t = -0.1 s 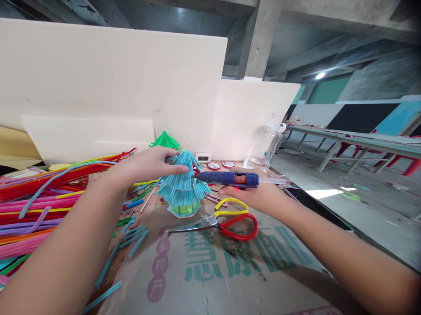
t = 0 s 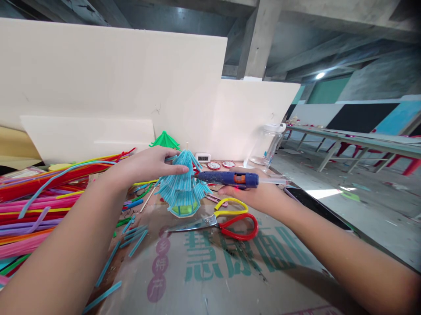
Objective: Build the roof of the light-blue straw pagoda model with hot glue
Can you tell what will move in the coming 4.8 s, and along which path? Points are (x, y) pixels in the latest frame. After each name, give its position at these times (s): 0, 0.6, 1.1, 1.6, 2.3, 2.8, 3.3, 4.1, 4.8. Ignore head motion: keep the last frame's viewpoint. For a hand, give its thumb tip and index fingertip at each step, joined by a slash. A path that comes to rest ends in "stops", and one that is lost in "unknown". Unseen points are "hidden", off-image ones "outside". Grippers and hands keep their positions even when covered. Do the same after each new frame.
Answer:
right hand: (217, 190)/(212, 177) (216, 192)/(215, 179) (217, 190)/(214, 172) (218, 189)/(218, 183) (223, 191)/(217, 180) (223, 192)/(216, 176) (223, 192)/(219, 178) (220, 194)/(219, 175) (217, 199)/(220, 183)

